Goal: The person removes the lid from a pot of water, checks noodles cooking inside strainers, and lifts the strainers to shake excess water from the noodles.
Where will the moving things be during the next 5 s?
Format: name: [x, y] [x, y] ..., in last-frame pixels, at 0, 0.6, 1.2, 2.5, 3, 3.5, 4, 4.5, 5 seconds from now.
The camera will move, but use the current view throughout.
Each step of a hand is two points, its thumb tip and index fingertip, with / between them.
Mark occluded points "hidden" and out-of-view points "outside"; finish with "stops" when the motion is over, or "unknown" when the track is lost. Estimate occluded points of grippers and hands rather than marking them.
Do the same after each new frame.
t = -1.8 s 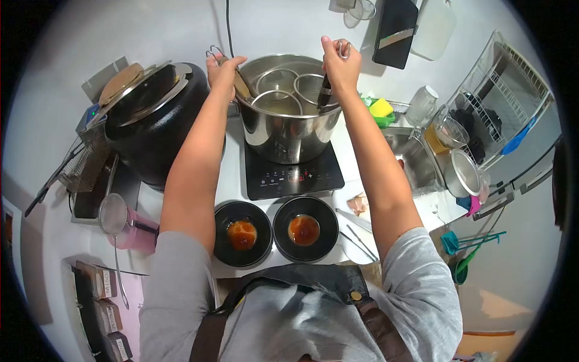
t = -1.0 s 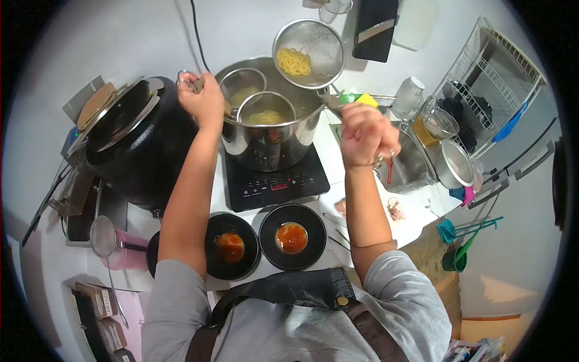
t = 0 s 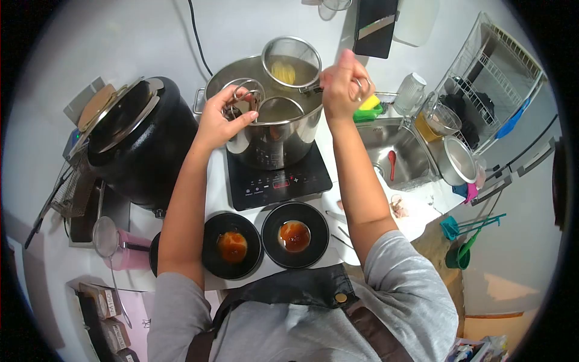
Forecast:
black-handled mesh noodle strainer: [291, 63] [310, 57] [286, 69] [310, 50] stops
wooden-handled mesh noodle strainer: [279, 110] [285, 107] [289, 107] [268, 108] [283, 99] [282, 84] [296, 83] [298, 65] [297, 80]
smaller wooden-handled noodle strainer: [242, 91] [250, 88] [238, 91] [244, 110] [242, 103] [239, 102] [242, 102] stops
left hand: [252, 117]/[248, 93] [257, 116]/[253, 102] [279, 105]/[269, 99] [242, 84]/[246, 86] [231, 60]/[230, 69] [222, 68]/[222, 78] [216, 71]/[220, 80] stops
right hand: [345, 55]/[330, 80] [359, 133]/[347, 145] [310, 40]/[310, 61] [255, 89]/[260, 75] [285, 33]/[298, 38] [364, 144]/[355, 152] [344, 171]/[338, 176] [364, 131]/[345, 142] [359, 155]/[354, 160]

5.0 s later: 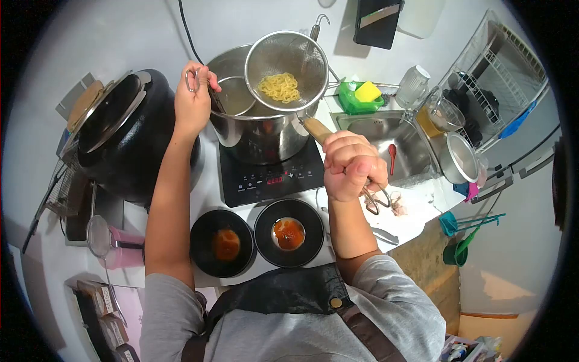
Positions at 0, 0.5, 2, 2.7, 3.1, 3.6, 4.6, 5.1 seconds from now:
black-handled mesh noodle strainer: [312, 38] [312, 38] [312, 38] [312, 38] [279, 73] [277, 73] [276, 75] [275, 80]
wooden-handled mesh noodle strainer: [287, 71] [290, 75] [290, 88] [280, 100] [278, 101] [280, 99] [277, 97] [276, 94]
smaller wooden-handled noodle strainer: [233, 96] [236, 96] [239, 94] [243, 99] [244, 103] [237, 94] [241, 92] [226, 92]
left hand: [204, 66]/[207, 74] [208, 67]/[210, 75] [232, 42]/[227, 59] [230, 65]/[230, 72] [253, 96]/[244, 76] [247, 92]/[248, 78] [222, 113]/[216, 78] [250, 317]/[250, 310]
right hand: [358, 159]/[352, 163] [350, 30]/[347, 47] outside/[292, 19] [273, 51]/[279, 44] [285, 14]/[289, 18] [306, 42]/[313, 47] [312, 41]/[317, 44] [398, 109]/[395, 97]

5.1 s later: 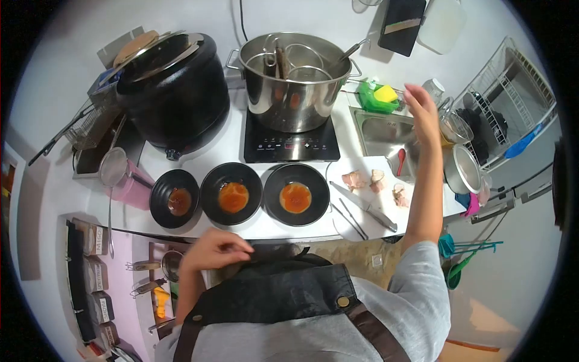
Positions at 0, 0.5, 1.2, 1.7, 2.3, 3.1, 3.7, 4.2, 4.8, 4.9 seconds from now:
left hand: [246, 258]/[248, 251] [230, 284]/[228, 278] [223, 290]/[222, 289] [254, 272]/[252, 269] [265, 265]/[263, 263] [235, 280]/[234, 280] [236, 278]/[234, 277] [238, 276]/[237, 276] [240, 273]/[238, 273] [240, 272]/[239, 272]
right hand: [405, 93]/[404, 86] [285, 267]/[282, 266] [310, 268]/[312, 268] [317, 267]/[317, 266] [340, 266]/[341, 269] [288, 151]/[279, 140] [273, 159]/[275, 147] [264, 161]/[273, 145] [260, 162]/[270, 145] [245, 175]/[251, 155]

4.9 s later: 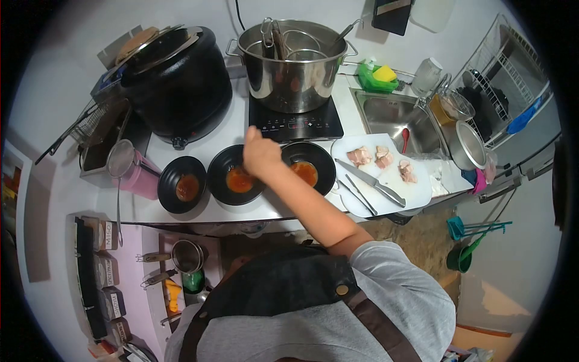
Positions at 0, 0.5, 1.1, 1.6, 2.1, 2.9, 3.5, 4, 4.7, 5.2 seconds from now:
black-handled mesh noodle strainer: [301, 42] [301, 42] [301, 42] [301, 42] [301, 42] [308, 23] [304, 34] outside outside outside
wooden-handled mesh noodle strainer: [304, 55] [304, 55] [304, 55] [304, 55] [304, 55] [313, 48] [312, 53] [314, 32] [311, 35] [312, 41]
smaller wooden-handled noodle strainer: [261, 50] [261, 50] [261, 50] [261, 50] [261, 50] [270, 52] [268, 53] [262, 18] [261, 24] [261, 27]
left hand: [251, 258]/[250, 259] [250, 258]/[250, 259] [251, 257]/[255, 254] [247, 253]/[247, 253] [227, 115]/[218, 98] outside/[286, 6] outside/[292, 7] [286, 15]/[279, 22] [281, 23]/[274, 34] [296, 26]/[287, 36]
right hand: [251, 154]/[256, 135] [261, 257]/[261, 257] [347, 257]/[345, 258] [327, 260]/[325, 263] [359, 120]/[360, 119] outside outside/[327, 4] outside outside outside

